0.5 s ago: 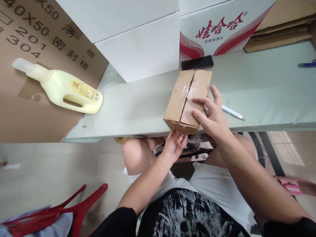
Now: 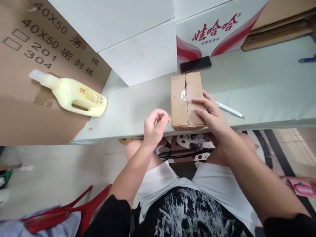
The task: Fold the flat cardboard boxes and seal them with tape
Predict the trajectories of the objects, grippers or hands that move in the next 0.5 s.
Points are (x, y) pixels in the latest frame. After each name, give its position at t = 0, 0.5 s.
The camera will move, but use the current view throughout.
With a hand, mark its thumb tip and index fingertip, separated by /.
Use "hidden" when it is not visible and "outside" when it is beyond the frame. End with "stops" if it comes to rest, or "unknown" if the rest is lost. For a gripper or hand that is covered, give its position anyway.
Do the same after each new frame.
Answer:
left hand: (169, 115)/(170, 117) (184, 105)/(181, 89)

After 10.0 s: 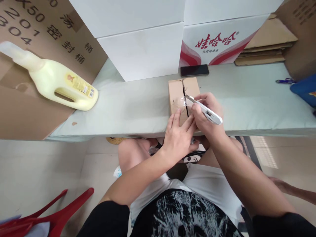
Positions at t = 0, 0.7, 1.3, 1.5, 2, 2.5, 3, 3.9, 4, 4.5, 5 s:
small brown cardboard box: (184, 103) (184, 103) (184, 103) (184, 103) (184, 104) (184, 103) (184, 103) (184, 102) (185, 102) (186, 102) (171, 104)
white utility knife: (204, 110) (200, 110) (198, 110) (199, 112) (200, 112) (202, 114) (203, 115) (211, 118) (225, 116) (218, 113) (213, 111)
left hand: (196, 141)/(198, 117) (195, 140)/(197, 120) (195, 140)/(197, 119) (195, 140)/(197, 120) (195, 140)/(196, 119) (194, 139)/(197, 119) (194, 138)/(197, 118) (196, 138)/(197, 117) (195, 138)/(197, 117) (189, 127)/(187, 106) (153, 116)/(149, 108)
right hand: (193, 105)/(194, 103) (190, 105)/(191, 103) (188, 106)/(191, 104) (189, 108)/(191, 105) (191, 109)/(192, 107) (192, 112)/(193, 109) (193, 113)/(194, 111) (196, 114)/(199, 114) (210, 108)/(213, 110) (216, 116)/(214, 108) (213, 117)/(216, 106)

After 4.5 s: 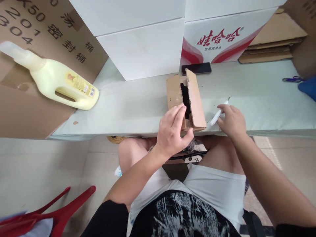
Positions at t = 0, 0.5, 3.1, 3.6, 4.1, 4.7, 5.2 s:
small brown cardboard box: (186, 102) (170, 104) (183, 130) (185, 131) (179, 116) (177, 118) (175, 127)
left hand: (189, 128)/(187, 106) (152, 116)/(149, 108) unknown
right hand: (218, 116)/(216, 108) (214, 117)/(217, 106) (219, 138)/(214, 138) unknown

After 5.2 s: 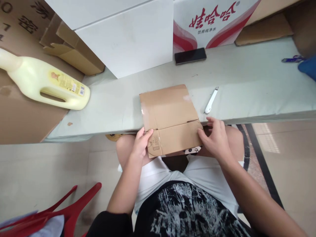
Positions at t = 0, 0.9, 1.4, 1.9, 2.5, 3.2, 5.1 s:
small brown cardboard box: (171, 120) (186, 98) outside outside (260, 19) stops
small brown cardboard box: (73, 49) (73, 49) (73, 49) (73, 49) (73, 49) (69, 46) (157, 81)
left hand: (156, 129)/(153, 127) (166, 120)/(161, 119) (188, 119)/(185, 119) (170, 125)/(169, 129) (136, 102)/(142, 104) (85, 59)/(77, 59) (185, 115)/(194, 118)
right hand: (197, 129)/(203, 119) (221, 144)/(209, 133) (271, 117)/(267, 118) (295, 19)/(291, 26) (165, 112)/(163, 106) (164, 114)/(162, 108) unknown

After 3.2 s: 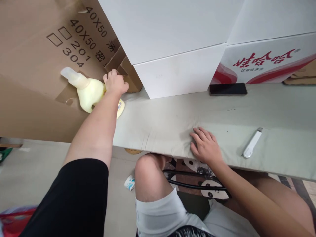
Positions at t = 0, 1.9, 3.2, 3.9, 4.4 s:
small brown cardboard box: (124, 71) (223, 133) (219, 128) (217, 126) (214, 126)
left hand: (133, 81)/(126, 80) (248, 177)/(258, 181) (197, 99)/(199, 97) (194, 94)/(193, 97) (192, 92)/(192, 97)

